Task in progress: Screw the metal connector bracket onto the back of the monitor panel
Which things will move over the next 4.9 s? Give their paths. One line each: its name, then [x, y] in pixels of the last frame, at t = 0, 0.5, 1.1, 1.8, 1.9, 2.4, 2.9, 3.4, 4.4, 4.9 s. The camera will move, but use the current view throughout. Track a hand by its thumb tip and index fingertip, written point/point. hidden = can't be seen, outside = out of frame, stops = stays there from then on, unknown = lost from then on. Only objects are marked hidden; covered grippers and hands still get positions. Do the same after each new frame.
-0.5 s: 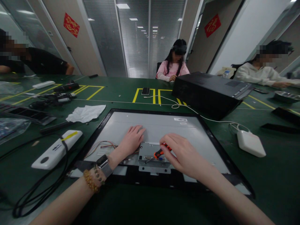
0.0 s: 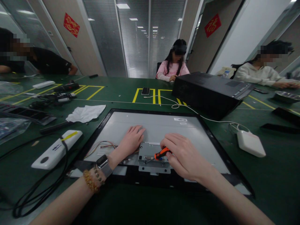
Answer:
right hand: [165, 151]/[163, 154] [159, 148]/[160, 151] [164, 150]/[160, 150] [161, 148]/[159, 150] [162, 150]/[158, 146] [160, 145]/[164, 149] [159, 146]/[162, 153] [160, 147]/[159, 148] [162, 154]/[156, 146] [161, 146]/[159, 148]

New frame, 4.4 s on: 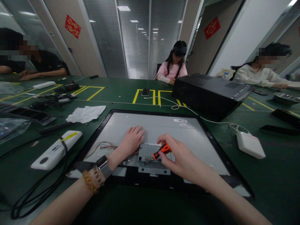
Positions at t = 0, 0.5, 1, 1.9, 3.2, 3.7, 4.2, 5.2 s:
right hand: [161, 155]/[156, 147] [161, 148]/[159, 149] [161, 145]/[162, 152] [163, 154]/[158, 147] [168, 158]/[159, 151] [164, 150]/[160, 148] [160, 148]/[162, 150] [165, 158]/[157, 151]

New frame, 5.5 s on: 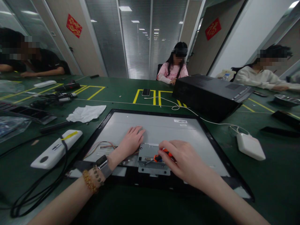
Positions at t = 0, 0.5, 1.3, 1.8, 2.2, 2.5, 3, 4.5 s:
right hand: [160, 153]/[160, 155] [158, 155]/[160, 159] [164, 155]/[159, 152] [161, 151]/[161, 152] [170, 161]/[162, 159] [172, 165]/[161, 159] [165, 158]/[159, 153] [166, 159]/[160, 153]

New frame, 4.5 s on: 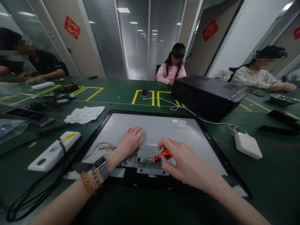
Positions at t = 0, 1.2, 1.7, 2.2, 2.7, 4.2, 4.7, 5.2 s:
orange and black screwdriver: [159, 157] [157, 157] [158, 157] [160, 156] [159, 158] [162, 151] [172, 149] [169, 150]
right hand: [164, 159]/[159, 153] [168, 162]/[158, 155] [163, 160]/[157, 153] [157, 156]/[159, 153] [154, 160]/[158, 153] [164, 155]/[163, 151] [167, 139]/[170, 146] [164, 140]/[166, 146]

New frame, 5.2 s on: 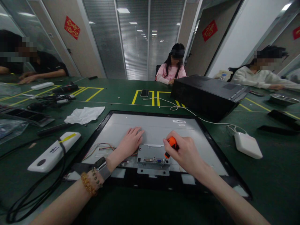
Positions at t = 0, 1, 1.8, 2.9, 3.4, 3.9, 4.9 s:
orange and black screwdriver: [169, 150] [171, 154] [171, 155] [173, 156] [170, 153] [172, 155] [174, 156]
right hand: [164, 140]/[167, 146] [170, 151]/[168, 155] [169, 152]/[165, 151] [171, 156]/[171, 156] [171, 154]/[167, 153] [171, 153]/[166, 149] [172, 155]/[172, 154]

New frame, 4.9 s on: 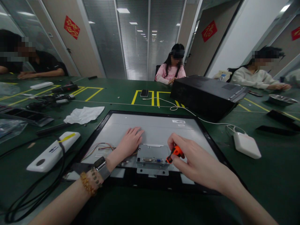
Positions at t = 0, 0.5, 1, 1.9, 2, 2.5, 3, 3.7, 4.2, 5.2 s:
left hand: [140, 137]/[144, 132] [140, 137]/[144, 132] [140, 137]/[144, 131] [140, 137]/[144, 132] [141, 137]/[144, 132] [140, 137]/[144, 131] [141, 136]/[144, 132] [139, 140]/[149, 135] [138, 142]/[152, 140] [140, 138]/[146, 132]
right hand: [172, 155]/[171, 154] [174, 153]/[172, 150] [178, 158]/[172, 154] [171, 151]/[174, 155] [167, 154]/[175, 159] [175, 152]/[169, 155] [177, 155]/[171, 153] [168, 148]/[172, 151] [170, 153]/[169, 153] [173, 157]/[173, 156]

